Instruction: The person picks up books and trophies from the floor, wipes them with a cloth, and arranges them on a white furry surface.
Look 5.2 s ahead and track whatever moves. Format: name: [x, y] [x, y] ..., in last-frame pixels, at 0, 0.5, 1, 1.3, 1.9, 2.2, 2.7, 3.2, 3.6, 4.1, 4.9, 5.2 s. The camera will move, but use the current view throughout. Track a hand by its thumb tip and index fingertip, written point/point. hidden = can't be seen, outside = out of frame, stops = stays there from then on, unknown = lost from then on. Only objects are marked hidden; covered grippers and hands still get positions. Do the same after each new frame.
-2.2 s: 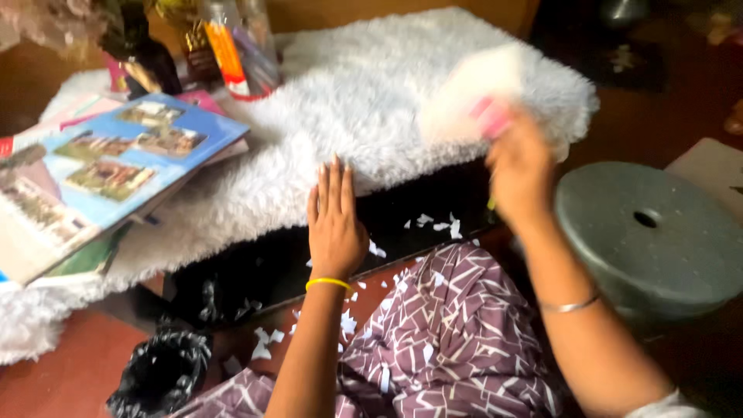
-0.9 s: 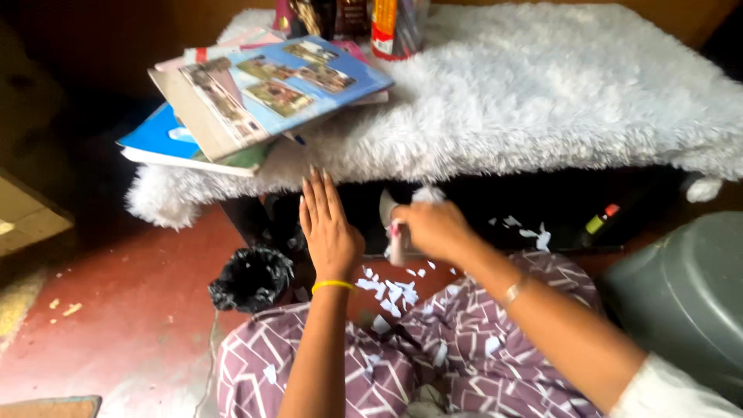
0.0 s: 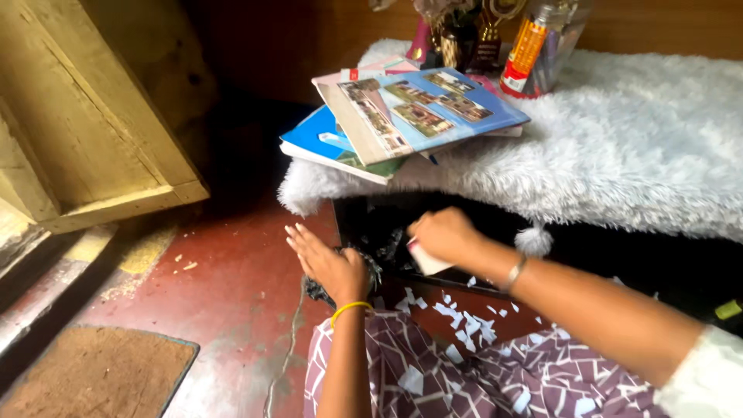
white and pink cloth: [426, 257] [330, 225] [285, 234] [331, 253] [312, 227] [383, 271] [482, 276] [555, 210] [606, 223] [699, 248] outside outside
left hand: [343, 251]/[298, 227] [337, 252]/[290, 251] [335, 248]/[309, 249] [342, 262]/[304, 263] [320, 259]/[299, 262] [321, 258]/[296, 257] [402, 260]/[370, 233] [473, 231]/[448, 192] [534, 229]/[530, 182] [589, 230]/[594, 180] [683, 249]/[703, 216] [683, 255]/[696, 227]
right hand: [418, 239]/[420, 237] [319, 249]/[312, 234] [302, 254]/[288, 234] [342, 250]/[334, 234] [340, 249]/[331, 232] [376, 255]/[377, 250] [481, 242]/[473, 232] [613, 219]/[588, 203] [644, 247]/[633, 233] outside outside outside

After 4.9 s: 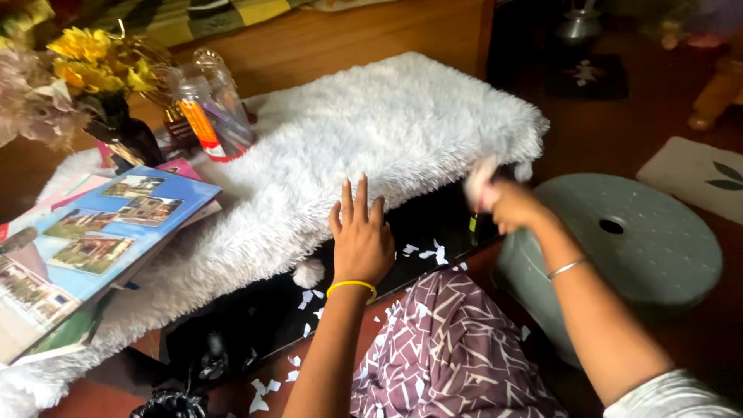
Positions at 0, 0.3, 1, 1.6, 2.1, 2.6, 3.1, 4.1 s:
white and pink cloth: [482, 186] [583, 72] [489, 183] [351, 220] [280, 181] [328, 27] [317, 171] [426, 16]
left hand: [384, 230]/[380, 200] [389, 232]/[384, 207] [400, 228]/[396, 202] [315, 209]/[303, 187] [250, 198]/[236, 179] [266, 165]/[239, 154] [279, 170]/[244, 157] [285, 188]/[258, 168]
right hand: [493, 214]/[485, 196] [581, 126]/[581, 119] [506, 180]/[500, 176] [383, 170]/[382, 185] [296, 178]/[303, 179] [328, 98]/[330, 98] [332, 131]/[336, 134] [412, 48]/[408, 55]

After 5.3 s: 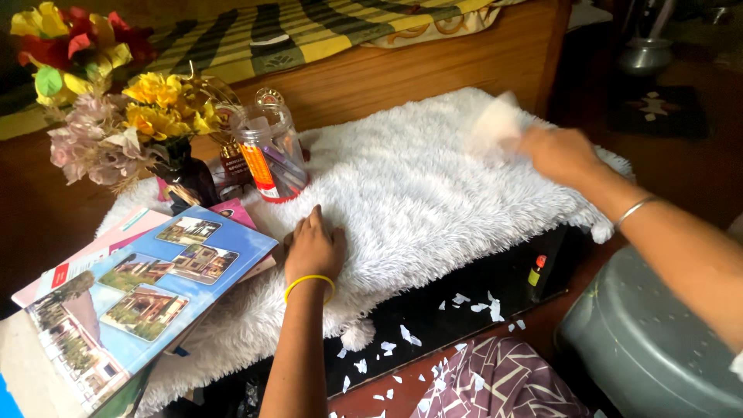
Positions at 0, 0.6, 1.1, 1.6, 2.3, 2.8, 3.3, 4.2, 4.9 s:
white and pink cloth: [495, 129] [469, 78] [415, 92] [334, 189] [419, 70] [388, 220] [431, 134] [469, 182] [494, 166]
left hand: [339, 230]/[314, 206] [336, 231]/[313, 207] [328, 208]/[297, 196] [314, 203]/[282, 192] [311, 205]/[280, 194] [322, 204]/[289, 194] [346, 223]/[308, 203] [411, 205]/[390, 191] [467, 196]/[444, 177]
right hand: [540, 146]/[515, 138] [499, 104]/[499, 111] [412, 151]/[403, 144] [378, 198]/[365, 202] [427, 116]/[425, 115] [418, 207]/[431, 206] [478, 142]/[455, 136] [515, 179]/[489, 183] [553, 167]/[519, 174]

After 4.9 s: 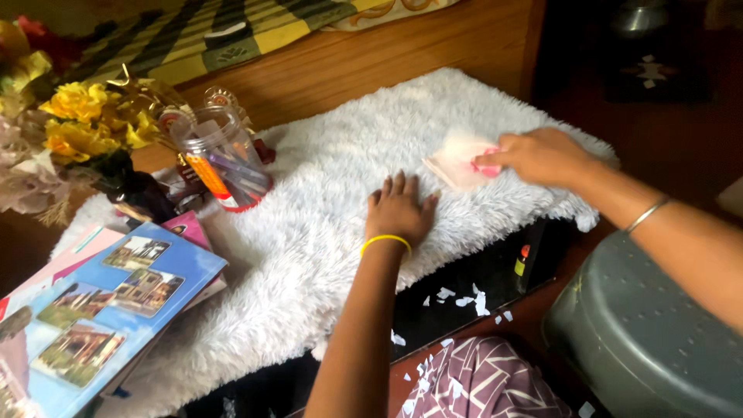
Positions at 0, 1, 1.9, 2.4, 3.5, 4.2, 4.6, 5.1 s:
white and pink cloth: [466, 159] [490, 17] [334, 186] [319, 109] [370, 54] [399, 110] [439, 66] [521, 8]
left hand: [433, 196]/[411, 174] [432, 194]/[404, 172] [288, 197]/[275, 190] [284, 198]/[278, 195] [297, 199]/[294, 202] [308, 206]/[294, 196] [311, 209]/[295, 200] [312, 212]/[296, 204]
right hand: [528, 157]/[491, 166] [509, 76]/[491, 61] [350, 142]/[359, 143] [343, 105]/[336, 101] [398, 78]/[377, 60] [407, 74]/[412, 64] [440, 69]/[449, 69] [458, 52]/[452, 54]

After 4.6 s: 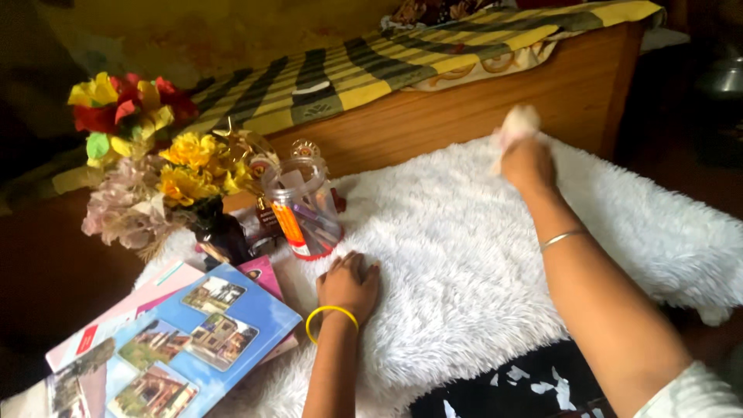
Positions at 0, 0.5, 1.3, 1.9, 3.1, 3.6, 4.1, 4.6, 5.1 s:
white and pink cloth: [517, 128] [615, 75] [553, 88] [459, 164] [444, 183] [413, 195] [382, 183] [395, 191] [399, 207]
left hand: [375, 265]/[359, 252] [376, 268]/[359, 256] [374, 267]/[359, 254] [374, 266]/[362, 261] [373, 264]/[360, 258] [377, 267]/[364, 264] [374, 269]/[363, 265] [364, 261]/[348, 249] [347, 248]/[338, 238]
right hand: [518, 131]/[526, 131] [539, 116]/[532, 117] [503, 119]/[497, 122] [435, 167]/[445, 184] [444, 192]/[460, 175] [431, 184]/[426, 180] [408, 204]/[411, 200] [431, 168]/[442, 180] [403, 196]/[403, 202]

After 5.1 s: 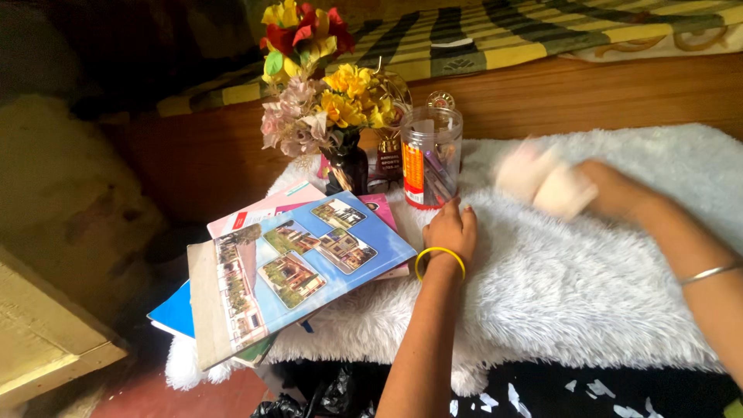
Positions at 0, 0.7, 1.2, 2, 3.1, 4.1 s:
white and pink cloth: [543, 180] [576, 158] [579, 152] outside [640, 114] [565, 274]
left hand: [467, 209]/[457, 198] [471, 212]/[460, 203] [477, 217]/[467, 208] [479, 225]/[467, 207] [477, 232]/[466, 210] [488, 252]/[482, 224]
right hand: [552, 169]/[548, 176] [570, 165]/[579, 184] [606, 147]/[605, 154] [697, 115]/[687, 126] [590, 134]/[596, 142] [575, 317]/[597, 325]

